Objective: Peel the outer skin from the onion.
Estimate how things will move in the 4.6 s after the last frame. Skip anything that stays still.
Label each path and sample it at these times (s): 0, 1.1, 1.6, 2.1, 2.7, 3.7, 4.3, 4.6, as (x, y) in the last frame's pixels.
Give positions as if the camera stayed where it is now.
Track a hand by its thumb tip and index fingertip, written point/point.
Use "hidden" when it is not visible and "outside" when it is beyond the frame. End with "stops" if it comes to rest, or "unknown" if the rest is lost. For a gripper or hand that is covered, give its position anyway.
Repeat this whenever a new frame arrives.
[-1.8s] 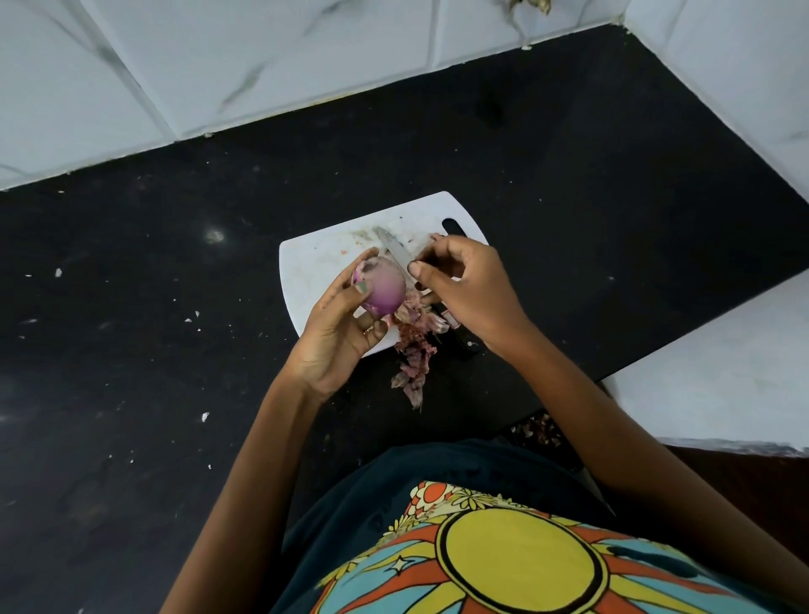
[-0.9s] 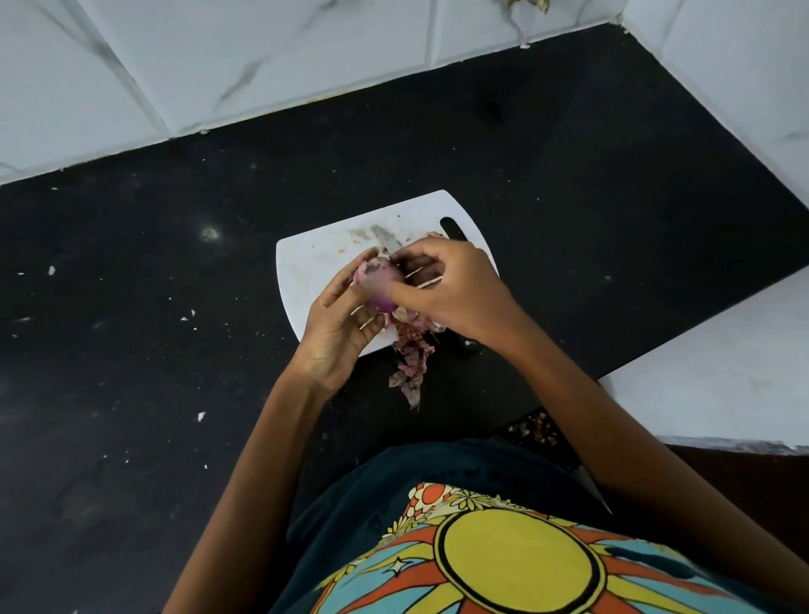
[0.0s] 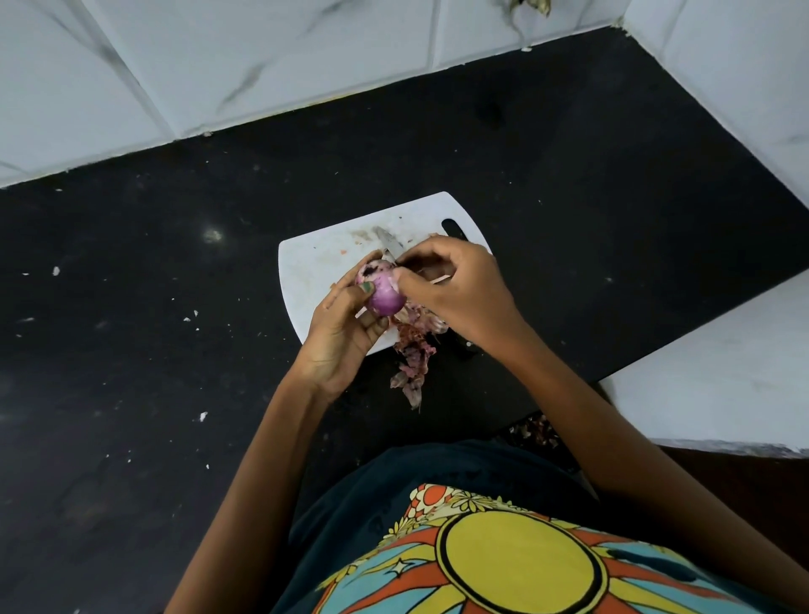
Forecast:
red onion: (383, 289) (372, 288) (381, 287) (382, 281) (380, 285) (379, 276) (368, 204) (359, 150)
left hand: (374, 286)/(384, 256) (357, 283)/(395, 276) (369, 281)/(387, 263) (391, 299)/(383, 252) (385, 295)/(381, 252) (384, 290)/(377, 244) (371, 221)/(360, 170) (364, 156)/(347, 111)
right hand: (396, 274)/(397, 264) (373, 297)/(385, 263) (402, 261)/(400, 260) (391, 281)/(403, 260) (401, 278)/(404, 268) (396, 265)/(405, 261) (394, 186)/(395, 179) (405, 123)/(402, 126)

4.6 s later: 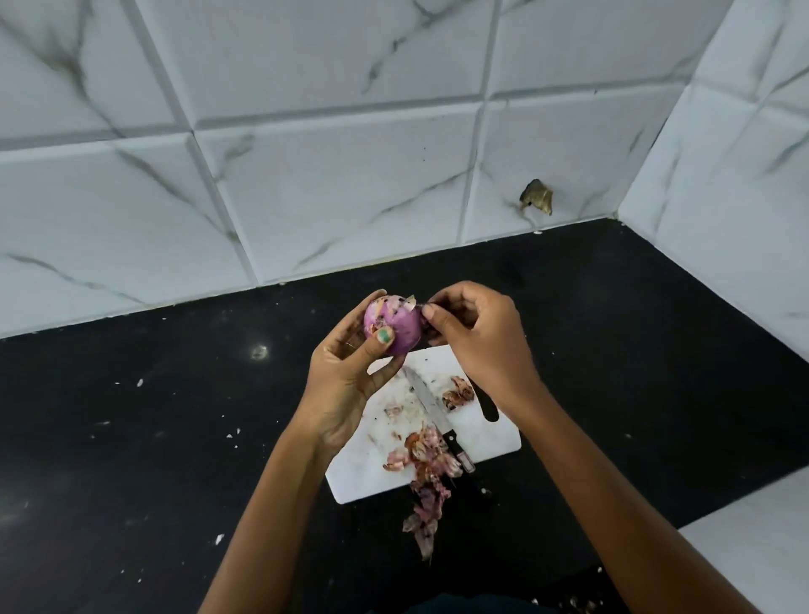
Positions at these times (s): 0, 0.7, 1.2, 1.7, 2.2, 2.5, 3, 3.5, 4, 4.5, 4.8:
red onion: (393, 324) (385, 334) (394, 345) (395, 347) (389, 347) (388, 348) (387, 345) (386, 346) (397, 359) (397, 362) (400, 365)
left hand: (395, 332)/(388, 296) (388, 341)/(380, 307) (397, 356)/(394, 313) (399, 359)/(396, 318) (386, 360)/(391, 319) (383, 358)/(388, 319) (390, 354)/(385, 317) (380, 353)/(391, 319) (403, 374)/(393, 328) (408, 385)/(402, 328) (409, 393)/(405, 332)
right hand: (428, 306)/(426, 307) (411, 305)/(404, 314) (414, 330)/(409, 320) (420, 323)/(420, 326) (426, 344)/(428, 342) (428, 375)/(421, 383) (403, 338)/(408, 327) (428, 379)/(423, 378) (430, 355)/(415, 351) (408, 369)/(411, 343) (429, 358)/(419, 345)

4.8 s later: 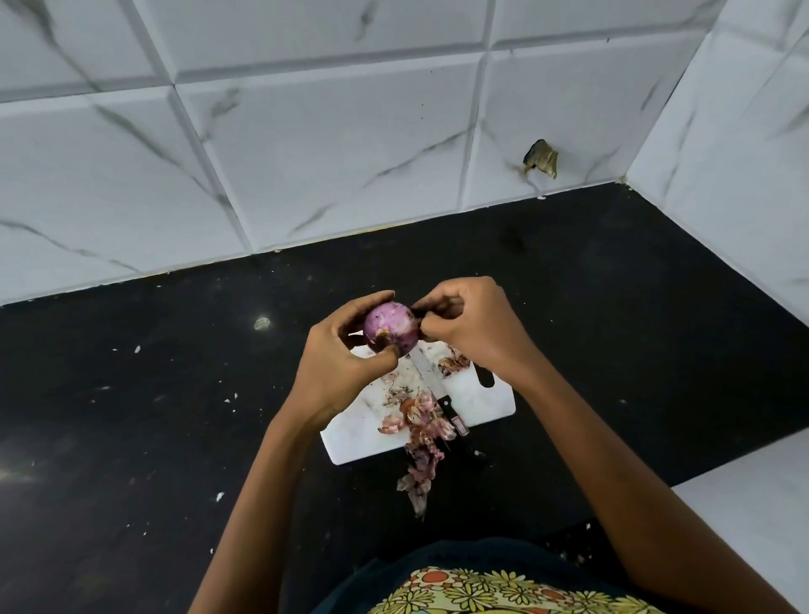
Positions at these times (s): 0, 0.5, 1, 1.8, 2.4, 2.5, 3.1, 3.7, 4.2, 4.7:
red onion: (391, 328) (387, 325) (384, 321) (375, 326) (376, 329) (376, 329) (375, 329) (380, 334) (387, 339) (358, 325)
left hand: (400, 355)/(396, 295) (392, 350)/(387, 293) (397, 345)/(384, 288) (378, 328)/(379, 298) (380, 327)/(383, 297) (388, 327)/(383, 296) (374, 328)/(382, 298) (384, 333)/(387, 301) (387, 336)/(395, 307) (337, 314)/(372, 305)
right hand: (420, 321)/(411, 308) (419, 325)/(413, 314) (397, 326)/(410, 307) (393, 327)/(382, 304) (395, 320)/(392, 310) (392, 322)/(390, 313) (397, 322)/(394, 314) (391, 318)/(396, 314) (400, 322)/(397, 320) (409, 331)/(405, 331)

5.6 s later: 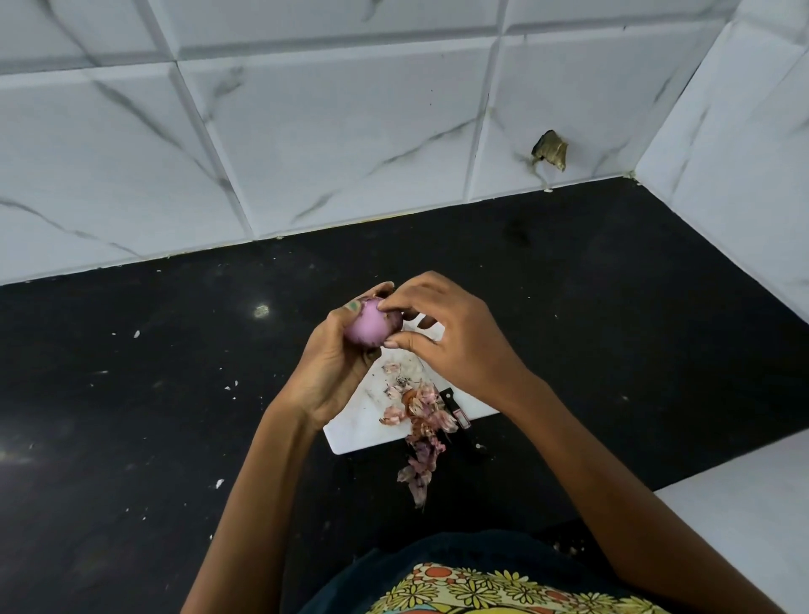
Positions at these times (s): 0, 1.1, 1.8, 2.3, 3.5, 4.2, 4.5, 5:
red onion: (372, 323) (365, 313) (382, 319) (386, 319) (384, 329) (379, 322) (383, 322) (393, 325)
left hand: (360, 306)/(394, 298) (348, 303)/(378, 292) (363, 296)/(414, 305) (368, 297)/(420, 310) (360, 303)/(420, 321) (361, 307)/(413, 310) (364, 304)/(419, 313) (374, 306)/(426, 316)
right hand: (385, 336)/(382, 304) (399, 351)/(394, 348) (387, 317)/(395, 295) (389, 323)/(403, 303) (405, 321)/(402, 316) (421, 319)/(424, 347) (397, 321)/(405, 309) (412, 320)/(408, 308)

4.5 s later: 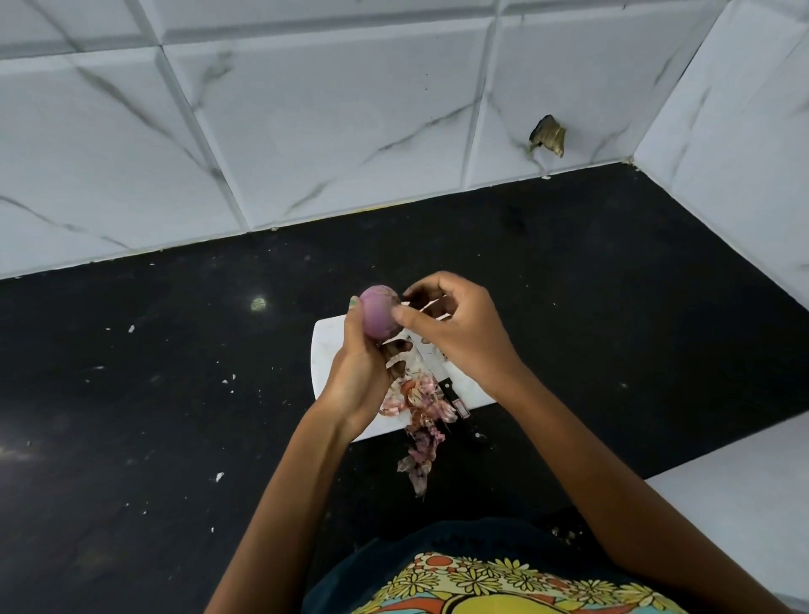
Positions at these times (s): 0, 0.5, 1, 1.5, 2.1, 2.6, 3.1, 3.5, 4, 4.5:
red onion: (380, 313) (391, 316) (391, 320) (386, 317) (384, 320) (379, 321) (382, 326) (384, 325) (374, 332) (390, 329)
left hand: (361, 295)/(416, 303) (371, 296)/(424, 306) (367, 300)/(421, 314) (360, 288)/(415, 315) (363, 287)/(408, 312) (361, 288)/(412, 316) (364, 293)/(407, 327) (367, 298)/(411, 335) (355, 310)/(407, 341) (371, 304)/(427, 323)
right hand: (395, 311)/(402, 299) (409, 310)/(405, 298) (402, 301)/(402, 302) (408, 299)/(417, 324) (393, 321)/(398, 313) (392, 329)/(395, 314) (398, 326)/(397, 319) (417, 305)/(412, 308) (419, 350)/(428, 367) (371, 340)/(373, 301)

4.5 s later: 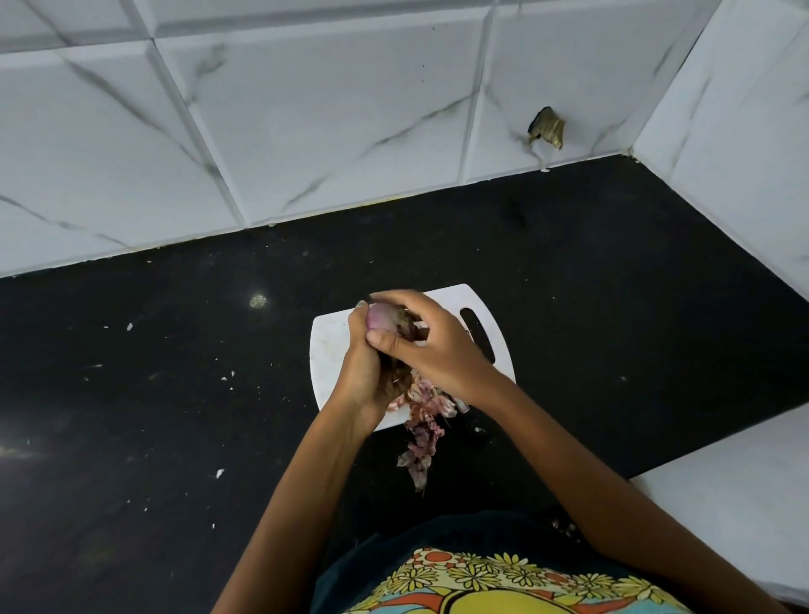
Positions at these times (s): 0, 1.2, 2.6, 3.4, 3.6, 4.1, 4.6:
red onion: (388, 325) (407, 341) (384, 339) (403, 321) (411, 325) stops
left hand: (369, 300)/(426, 319) (376, 312)/(428, 333) (364, 321)/(405, 349) (423, 323)/(390, 298) (439, 339)/(398, 295) (443, 345)/(398, 295) (414, 337)/(409, 289)
right hand: (369, 336)/(371, 297) (415, 293)/(408, 318) (441, 285)/(446, 335) (414, 296)/(390, 319) (415, 295)/(392, 315) (436, 301)/(407, 302) (434, 301)/(400, 304)

